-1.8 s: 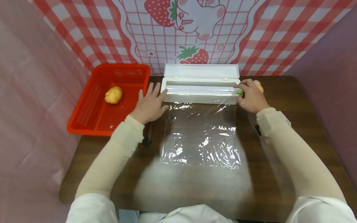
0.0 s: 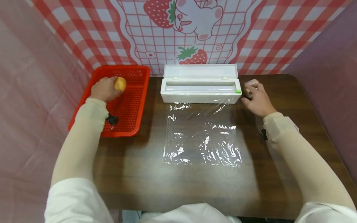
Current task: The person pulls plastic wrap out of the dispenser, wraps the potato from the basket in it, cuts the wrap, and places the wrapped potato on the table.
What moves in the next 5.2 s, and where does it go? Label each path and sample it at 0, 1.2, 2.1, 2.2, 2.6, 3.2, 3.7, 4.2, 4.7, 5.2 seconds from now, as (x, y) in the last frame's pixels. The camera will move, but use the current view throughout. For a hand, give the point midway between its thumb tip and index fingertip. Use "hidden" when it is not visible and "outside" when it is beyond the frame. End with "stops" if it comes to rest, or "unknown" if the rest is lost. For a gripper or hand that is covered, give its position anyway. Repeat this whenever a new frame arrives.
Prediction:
yellow potato: (118, 84) (183, 107) (201, 134) (201, 136) (202, 143) stops
clear plastic wrap sheet: (202, 134) (202, 134) (202, 134) (202, 134) (202, 134) (202, 134) (201, 130) (201, 128) stops
left hand: (124, 84) (187, 109) (204, 135) (204, 138) (206, 145) (206, 147) (205, 147) (208, 148) (210, 152) (209, 148)
right hand: (247, 92) (243, 97) (220, 120) (220, 125) (219, 148) (215, 161) (213, 158) (212, 156) (214, 156) (212, 151)

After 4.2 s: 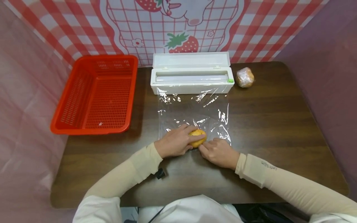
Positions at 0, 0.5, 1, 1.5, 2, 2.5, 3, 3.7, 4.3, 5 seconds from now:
yellow potato: (196, 138) (197, 137) (198, 138) (197, 137) (194, 135) (192, 128) (192, 126) (192, 125) (190, 124) (191, 120)
clear plastic wrap sheet: (194, 121) (194, 121) (194, 120) (194, 119) (193, 117) (192, 115) (193, 115) (195, 116) (193, 113) (192, 111)
left hand: (202, 141) (204, 144) (203, 140) (201, 135) (200, 131) (199, 121) (198, 120) (196, 121) (196, 118) (193, 112)
right hand: (206, 149) (208, 149) (206, 144) (202, 141) (200, 135) (199, 126) (204, 123) (216, 113) (195, 123) (195, 118)

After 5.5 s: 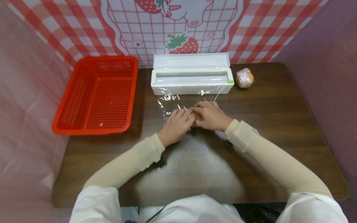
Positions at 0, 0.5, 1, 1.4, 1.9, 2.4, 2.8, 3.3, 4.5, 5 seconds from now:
left hand: (195, 123) (194, 118) (193, 116) (193, 115) (195, 114) (196, 113) (216, 94) (236, 84) (233, 88) (213, 86)
right hand: (196, 115) (197, 117) (196, 115) (195, 113) (195, 112) (218, 91) (230, 84) (233, 87) (230, 90) (229, 89)

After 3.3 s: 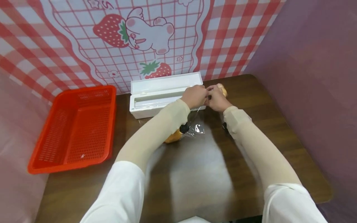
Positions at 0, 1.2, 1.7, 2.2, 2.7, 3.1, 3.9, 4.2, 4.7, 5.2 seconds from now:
clear plastic wrap sheet: (189, 127) (189, 127) (189, 127) (189, 127) (189, 127) (189, 127) (189, 127) (189, 127) (173, 129) (172, 128)
left hand: (208, 98) (206, 103) (187, 103) (172, 105) (153, 107) (149, 106) (135, 106) (137, 105) (176, 130) (178, 134)

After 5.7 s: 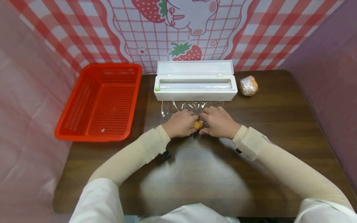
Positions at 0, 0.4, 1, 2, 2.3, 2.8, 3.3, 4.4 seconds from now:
yellow potato: (196, 125) (196, 125) (192, 126) (191, 124) (190, 123) (190, 122) stops
left hand: (200, 125) (202, 124) (201, 122) (197, 117) (195, 116) (195, 115) (195, 118) (193, 119)
right hand: (203, 124) (198, 121) (199, 117) (196, 123) stops

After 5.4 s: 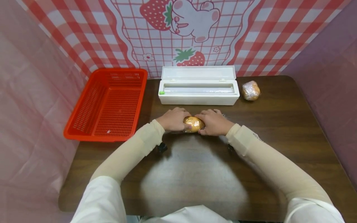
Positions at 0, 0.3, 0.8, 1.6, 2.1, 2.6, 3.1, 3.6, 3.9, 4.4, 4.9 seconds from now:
yellow potato: (192, 124) (193, 125) (195, 125) (195, 124) (194, 124) (192, 120) (191, 123) (192, 125) (193, 125) (195, 129) (198, 134)
clear plastic wrap sheet: (194, 124) (194, 125) (196, 125) (196, 124) (196, 124) (195, 121) (192, 123) (192, 125) (193, 126) (195, 129) (197, 134)
left hand: (195, 122) (195, 121) (199, 126) (198, 125) (197, 121) (197, 117) (195, 115) (194, 120) (194, 122) (194, 127) (197, 131)
right hand: (199, 124) (200, 125) (200, 126) (200, 127) (202, 126) (205, 117) (206, 111) (209, 109) (209, 114) (199, 119) (193, 120)

